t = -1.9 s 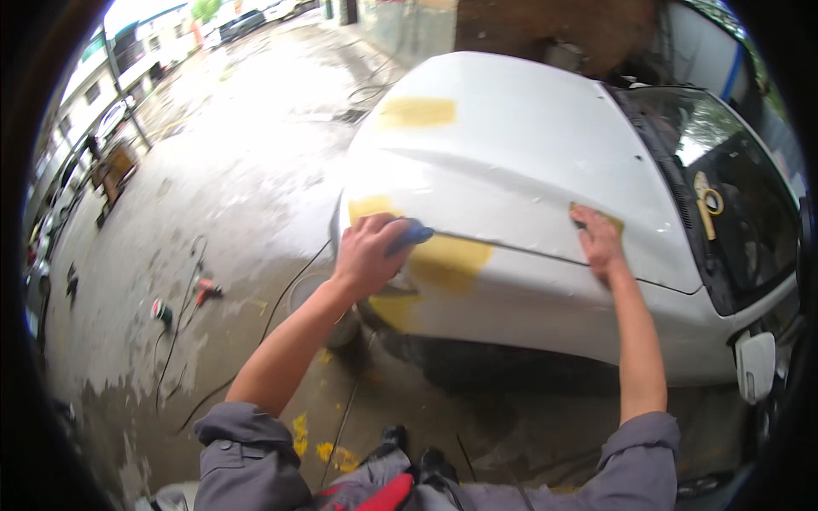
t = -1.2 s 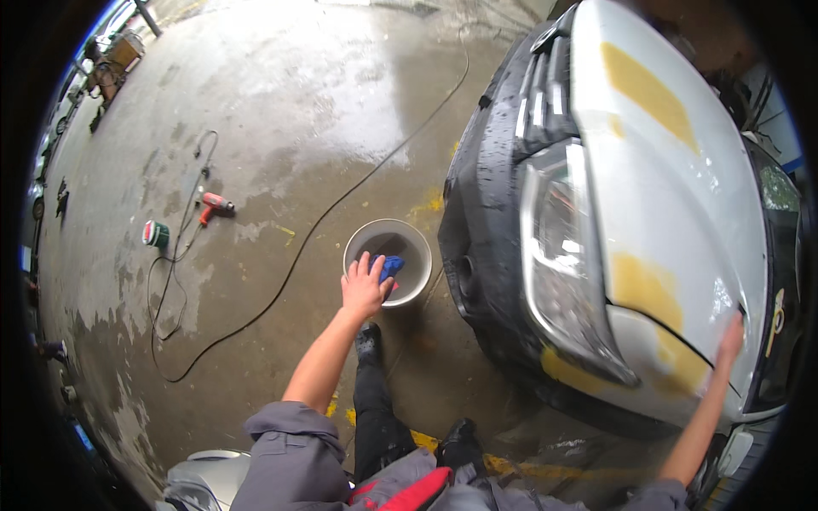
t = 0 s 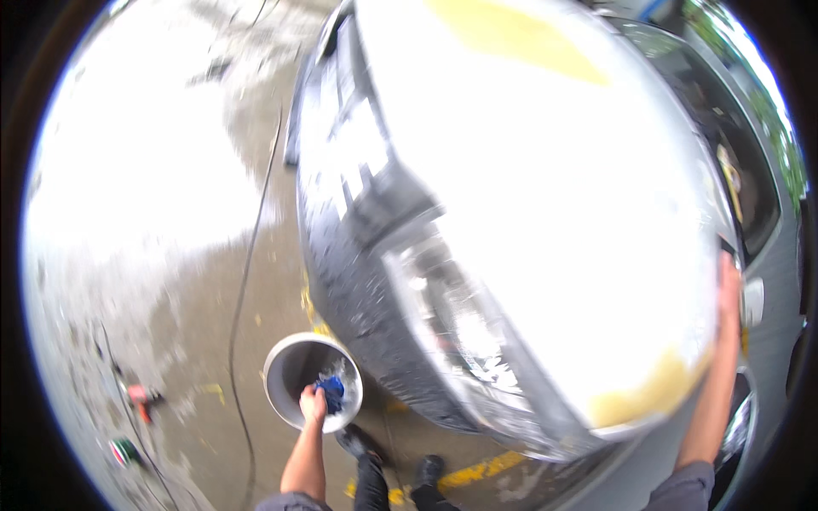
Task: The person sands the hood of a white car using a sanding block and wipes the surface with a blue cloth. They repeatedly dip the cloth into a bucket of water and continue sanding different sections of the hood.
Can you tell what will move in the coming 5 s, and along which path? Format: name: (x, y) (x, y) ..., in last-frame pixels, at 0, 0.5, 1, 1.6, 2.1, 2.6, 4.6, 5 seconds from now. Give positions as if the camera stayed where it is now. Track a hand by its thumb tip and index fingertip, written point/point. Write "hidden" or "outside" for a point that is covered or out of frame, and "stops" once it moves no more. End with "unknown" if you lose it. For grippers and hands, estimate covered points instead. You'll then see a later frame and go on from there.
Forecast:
blue cloth: (331, 392) outside (564, 69) (711, 191) (679, 169) (537, 82) (510, 35) (557, 58)
yellow and black sandpaper sheet: (727, 258) (711, 252) (727, 272) (720, 286) (712, 281) (686, 263) (634, 203) (672, 230)
left hand: (318, 390)/(315, 389) outside (617, 97)/(589, 67) (713, 227)/(713, 222) (692, 204)/(685, 192) (573, 117)/(548, 106) (515, 68)/(539, 33) (563, 79)/(584, 52)
right hand: (722, 252)/(716, 245) (703, 240)/(703, 224) (733, 282)/(724, 274) (731, 299)/(717, 293) (727, 291)/(711, 284) (716, 276)/(692, 266) (590, 150)/(608, 161) (621, 170)/(639, 179)

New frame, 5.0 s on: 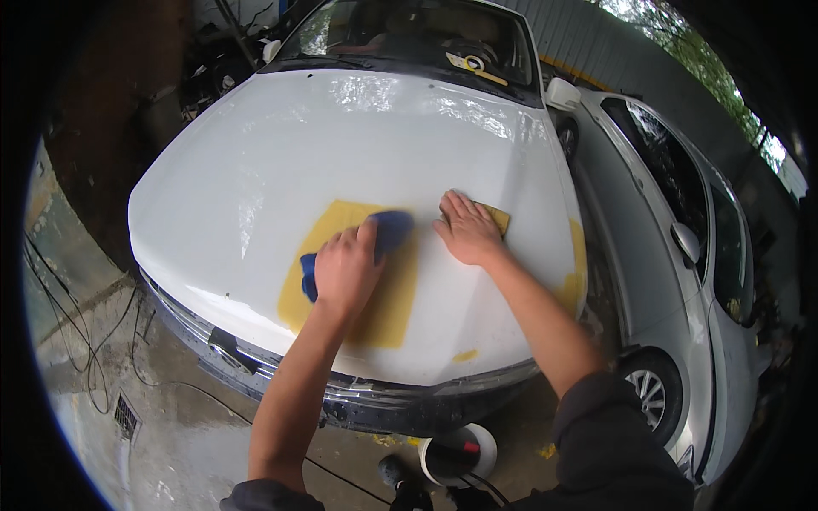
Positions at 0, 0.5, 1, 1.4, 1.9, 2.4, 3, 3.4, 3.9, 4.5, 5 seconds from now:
blue cloth: (364, 243) (353, 210) (233, 265) (229, 265) (235, 261) (243, 255) (234, 259) (235, 258) (247, 256) (233, 260) (236, 256)
yellow and black sandpaper sheet: (479, 218) (460, 258) (446, 283) (450, 289) (451, 312) (474, 275) (451, 341) (458, 331) (478, 277) (449, 303) (442, 297)
left hand: (378, 248)/(369, 221) (371, 221)/(370, 199) (243, 274)/(226, 256) (240, 267)/(220, 253) (251, 261)/(231, 245) (264, 255)/(246, 240) (254, 259)/(236, 244) (260, 259)/(243, 245) (266, 257)/(249, 241) (254, 265)/(237, 247) (255, 265)/(239, 247)
right hand: (433, 232)/(438, 210) (425, 258)/(430, 237) (417, 293)/(410, 264) (433, 266)/(428, 240) (424, 335)/(416, 304) (443, 298)/(441, 271) (429, 355)/(417, 328) (448, 346)/(431, 325) (451, 293)/(447, 268) (422, 315)/(420, 284) (399, 306)/(409, 272)

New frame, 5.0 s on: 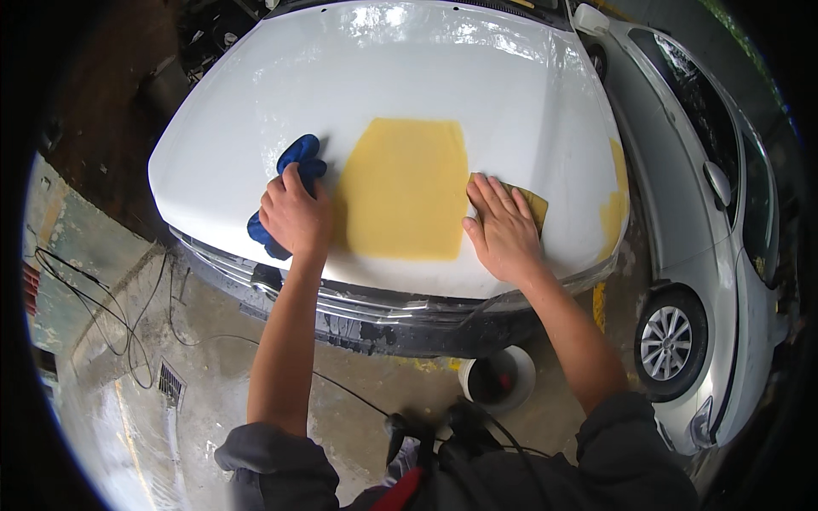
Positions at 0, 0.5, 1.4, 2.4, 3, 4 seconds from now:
blue cloth: (291, 176) (347, 151) (340, 157) (337, 155) (346, 157) (346, 155)
yellow and black sandpaper sheet: (511, 206) (516, 244) (377, 252) (448, 260) (515, 280) (471, 271)
left hand: (313, 183)/(294, 166) (353, 173)/(360, 149) (342, 174)/(344, 153) (339, 172)/(342, 151) stops
right hand: (469, 215)/(476, 181) (478, 228)/(503, 204) (343, 229)/(376, 213) (416, 238)/(448, 223) (493, 240)/(530, 236) (427, 230)/(470, 224)

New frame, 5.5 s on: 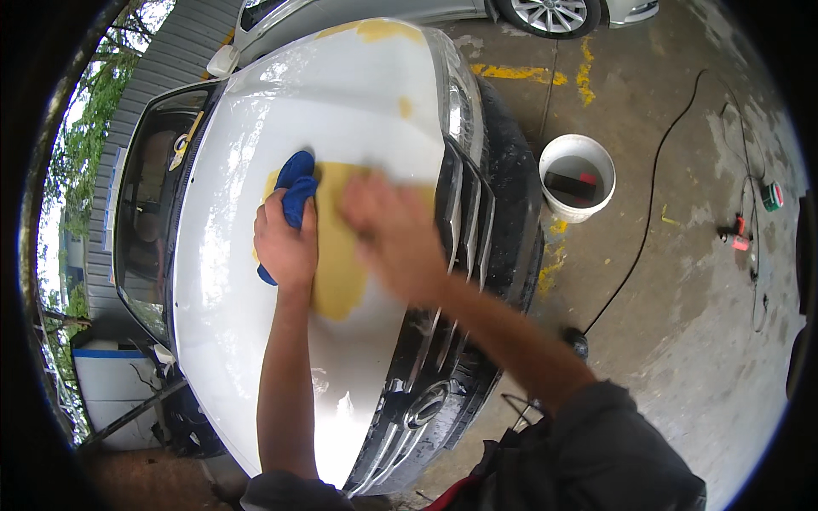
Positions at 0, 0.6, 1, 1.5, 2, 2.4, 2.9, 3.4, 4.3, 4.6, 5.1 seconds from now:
blue cloth: (291, 201) (291, 190) (290, 195) (289, 189) (287, 194) (288, 192) (295, 183) (288, 192) stops
yellow and black sandpaper sheet: (390, 202) (419, 121) (496, 180) (360, 298) (374, 307) (381, 299) (409, 196) (375, 246) (374, 279) (368, 279) (369, 269)
right hand: (352, 243)/(346, 193) (395, 117)/(397, 103) (481, 164)/(473, 166) (365, 330)/(392, 278) (364, 315)/(399, 276) (366, 314)/(401, 272) (385, 238)/(421, 199) (386, 265)/(398, 222) (362, 292)/(396, 250) (366, 286)/(394, 237) (371, 285)/(398, 236)

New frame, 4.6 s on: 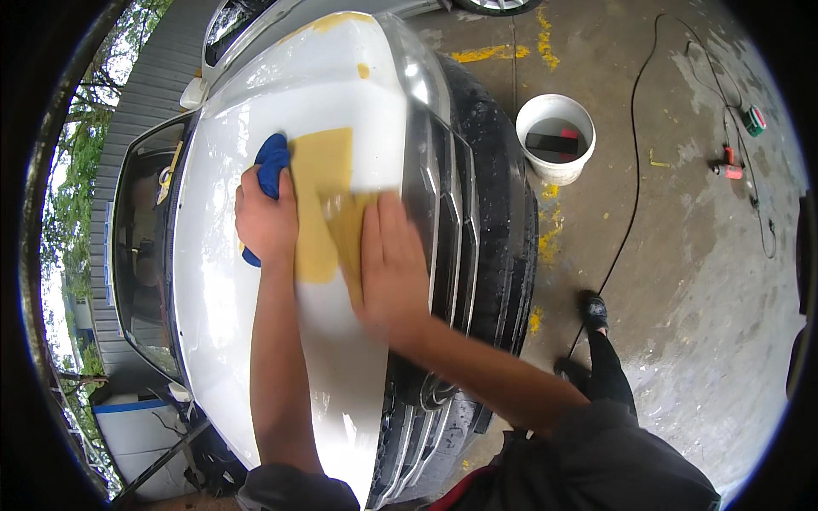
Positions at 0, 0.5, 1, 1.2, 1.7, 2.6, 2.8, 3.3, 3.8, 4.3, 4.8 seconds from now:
blue cloth: (268, 175) (270, 174) (274, 163) (270, 176) (272, 174) (288, 160) (293, 152) (306, 151) (309, 146) (316, 138) (316, 139)
yellow and black sandpaper sheet: (358, 235) (357, 223) (375, 127) (358, 228) (367, 202) (352, 134) (359, 160) (376, 112) (370, 187) (379, 142) (368, 160)
left hand: (283, 170)/(258, 165) (286, 169)/(261, 165) (288, 163)/(265, 158) (284, 172)/(261, 167) (284, 174)/(261, 169) (310, 152)/(295, 157) (314, 152)/(292, 149) (333, 135)/(309, 134) (335, 131)/(320, 127) (335, 124)/(319, 125) (338, 120)/(320, 121)
right hand: (358, 245)/(378, 186) (362, 243)/(381, 183) (358, 165)/(382, 119) (355, 235)/(372, 180) (370, 227)/(380, 166) (370, 170)/(366, 117) (375, 193)/(371, 134) (367, 157)/(388, 105) (377, 211)/(384, 146) (372, 191)/(390, 133) (380, 192)/(384, 132)

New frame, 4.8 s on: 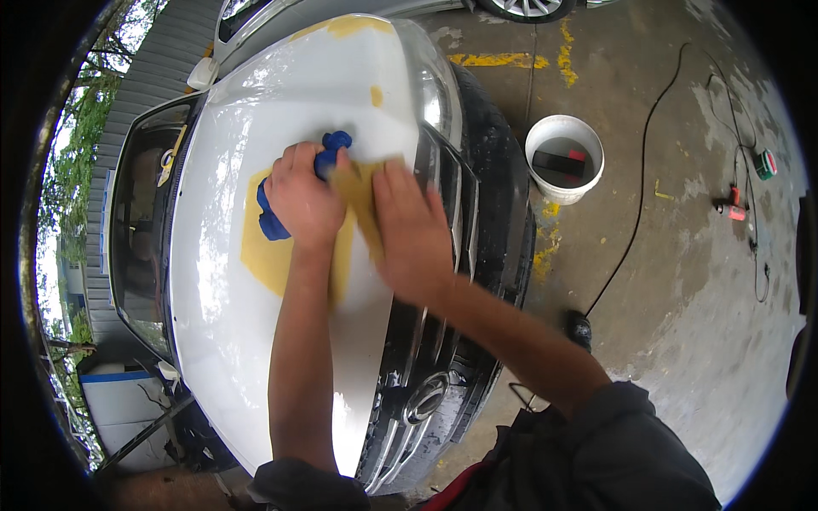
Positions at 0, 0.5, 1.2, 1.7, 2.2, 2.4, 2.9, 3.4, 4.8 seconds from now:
blue cloth: (317, 170) (317, 184) (315, 174) (323, 165) (315, 173) (313, 169) (301, 169) (305, 175) (297, 198)
yellow and black sandpaper sheet: (368, 198) (369, 241) (371, 220) (387, 128) (372, 197) (371, 142) (357, 183) (376, 179) (356, 292)
left hand: (340, 152)/(322, 151) (339, 164)/(325, 158) (336, 155)/(319, 155) (341, 150)/(324, 147) (335, 156)/(318, 155) (333, 154)/(315, 152) (320, 152)/(301, 152) (324, 161)/(304, 154) (318, 180)/(299, 179)
right hand: (378, 231)/(386, 171) (377, 266)/(385, 198) (378, 239)/(394, 176) (377, 169)/(403, 117) (382, 220)/(389, 159) (378, 176)/(385, 121) (382, 206)/(370, 153) (395, 213)/(379, 154) (372, 310)/(370, 245)

